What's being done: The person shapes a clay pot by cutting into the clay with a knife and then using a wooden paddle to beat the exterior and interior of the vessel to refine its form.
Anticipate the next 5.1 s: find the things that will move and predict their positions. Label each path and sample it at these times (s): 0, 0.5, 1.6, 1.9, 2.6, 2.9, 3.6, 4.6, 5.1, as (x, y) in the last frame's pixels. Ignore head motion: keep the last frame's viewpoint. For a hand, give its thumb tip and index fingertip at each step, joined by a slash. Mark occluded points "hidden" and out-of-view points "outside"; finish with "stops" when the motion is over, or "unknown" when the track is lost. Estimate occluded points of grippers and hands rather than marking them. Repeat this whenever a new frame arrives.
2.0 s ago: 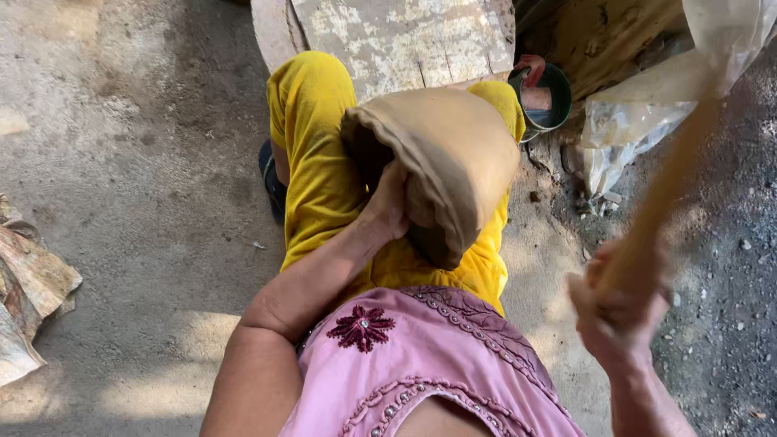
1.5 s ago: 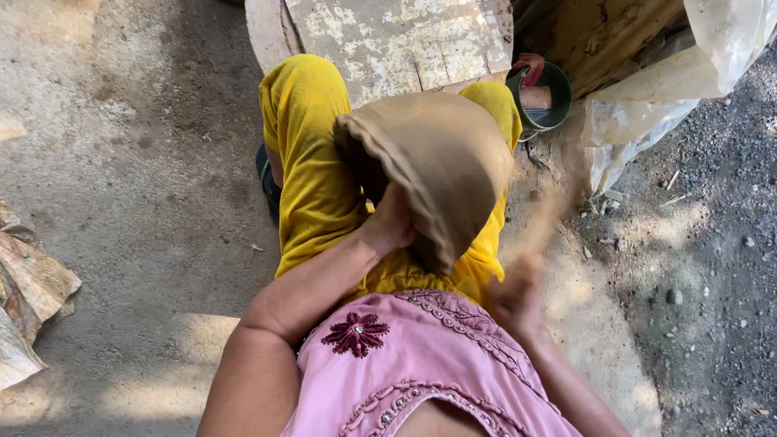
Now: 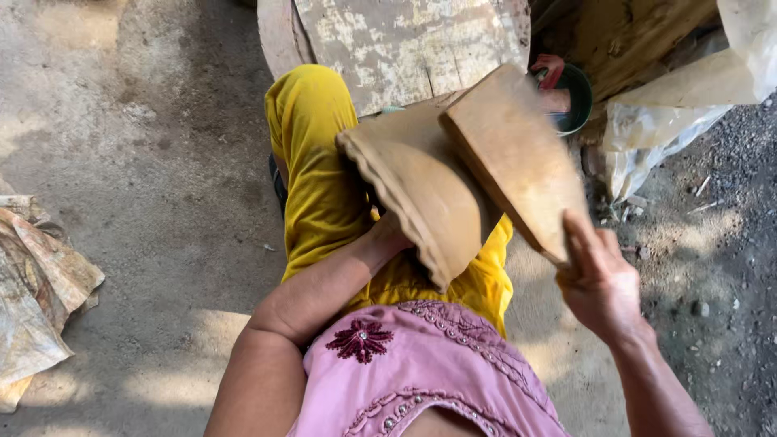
clay pot with scalloped rim: (425, 188) (419, 198) (433, 176) (432, 177) (412, 187) (416, 189) (420, 171) (423, 179) (428, 175)
wooden paddle: (516, 158) (486, 141) (512, 185) (509, 194) (503, 181) (538, 198) (517, 149) (505, 178) (706, 235)
round anvil stone: hidden hidden (435, 221) (434, 221) hidden hidden hidden (436, 213) (425, 202)
left hand: (430, 169)/(458, 172) (417, 174)/(449, 175) (428, 170)/(455, 165) (419, 165)/(448, 163) (418, 170)/(452, 174) (415, 163)/(450, 168) (427, 178)/(456, 183) (425, 161)/(450, 160) (421, 160)/(439, 150)
right hand: (562, 264)/(569, 221) (536, 273)/(551, 207) (528, 288)/(546, 252) (529, 291)/(544, 261) (531, 279)/(546, 251) (547, 273)/(559, 249) (560, 257)/(566, 226) (546, 287)/(559, 252) (549, 289)/(569, 275)

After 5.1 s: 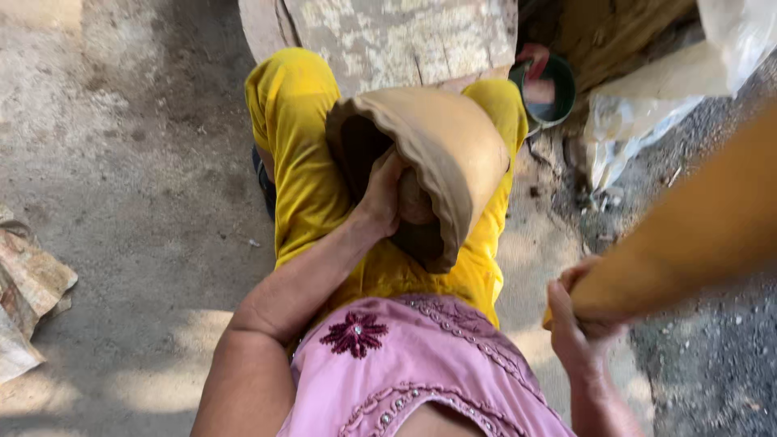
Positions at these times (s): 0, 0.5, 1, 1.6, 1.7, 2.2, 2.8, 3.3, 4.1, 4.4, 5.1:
clay pot with scalloped rim: (420, 170) (405, 179) (404, 179) (413, 179) (410, 165) (413, 183) (422, 168) (412, 170) (409, 175) (406, 170) (409, 166)
wooden paddle: (692, 231) (497, 186) (580, 159) (501, 159) (493, 124) (487, 141) (676, 173) (502, 181) (670, 174) (539, 158) (540, 123)
left hand: (413, 155)/(431, 145) (417, 163)/(437, 156) (408, 159)/(430, 153) (416, 156)/(446, 152) (409, 153)/(441, 150) (405, 149)/(440, 149) (411, 157)/(431, 152) (423, 170)/(438, 159) (413, 155)/(428, 146) (411, 148)/(427, 139) (409, 149)/(431, 147)
right hand: (539, 284)/(559, 270) (512, 278)/(532, 258) (531, 269)/(554, 234) (532, 263)/(545, 213) (544, 255)/(552, 200) (539, 257)/(542, 203) (540, 273)/(557, 249) (500, 283)/(530, 256) (526, 269)/(544, 252) (519, 269)/(540, 236) (548, 255)/(570, 217)

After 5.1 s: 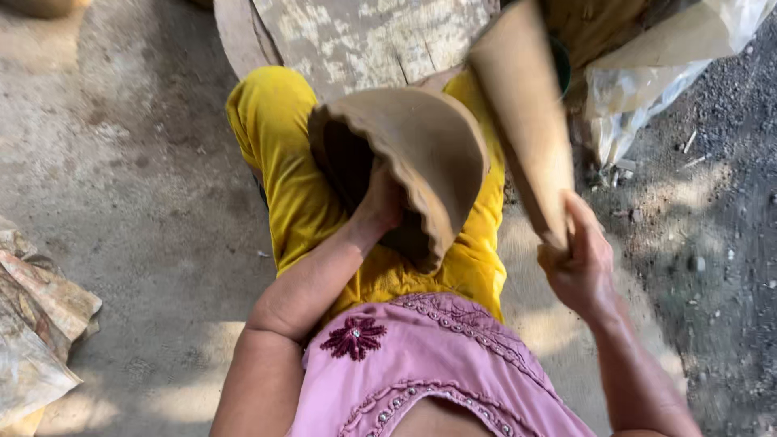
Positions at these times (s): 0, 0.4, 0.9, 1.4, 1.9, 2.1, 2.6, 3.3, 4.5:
clay pot with scalloped rim: (401, 170) (398, 167) (416, 169) (413, 170) (405, 169) (399, 173) (397, 177) (401, 170) (419, 168)
wooden paddle: (527, 115) (464, 116) (564, 110) (692, 253) (491, 178) (679, 186) (494, 169) (472, 142) (651, 188)
left hand: (399, 154)/(421, 149) (396, 144)/(430, 154) (399, 151)/(429, 151) (394, 157)/(417, 149) (410, 164)/(432, 158) (398, 156)/(417, 146) (404, 155)/(431, 151) (414, 160)/(432, 162) (407, 159)/(430, 156)
right hand: (548, 248)/(565, 208) (525, 248)/(533, 187) (567, 262)/(581, 220) (541, 268)/(560, 246) (504, 272)/(519, 239) (514, 271)/(531, 247) (515, 259)/(531, 224) (526, 249)/(532, 200) (528, 271)/(545, 258)

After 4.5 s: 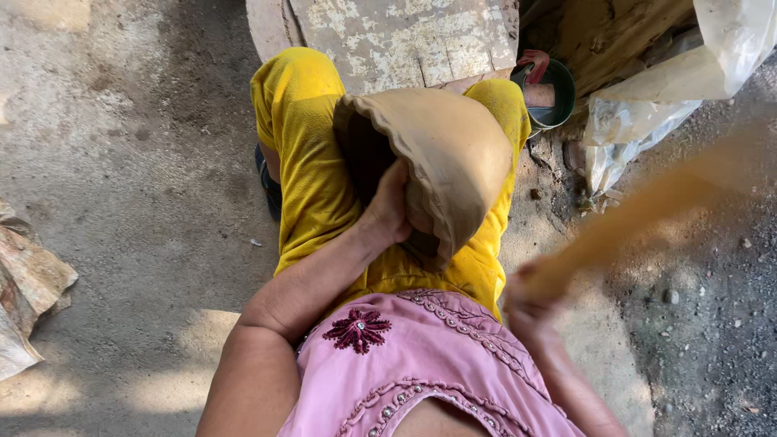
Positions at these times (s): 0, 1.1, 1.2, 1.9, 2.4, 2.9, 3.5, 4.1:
clay pot with scalloped rim: (425, 168) (407, 179) (410, 184) (410, 174) (414, 183) (418, 164) (413, 166) (410, 178)
wooden paddle: (649, 206) (498, 173) (512, 177) (488, 134) (482, 142) (563, 137) (494, 187) (658, 185)
right hand: (523, 278)/(542, 266) (515, 277)/(530, 244) (519, 279)/(537, 235) (539, 256)/(547, 200) (536, 261)/(548, 207) (545, 281)/(562, 250) (499, 279)/(516, 252) (523, 270)/(544, 250)

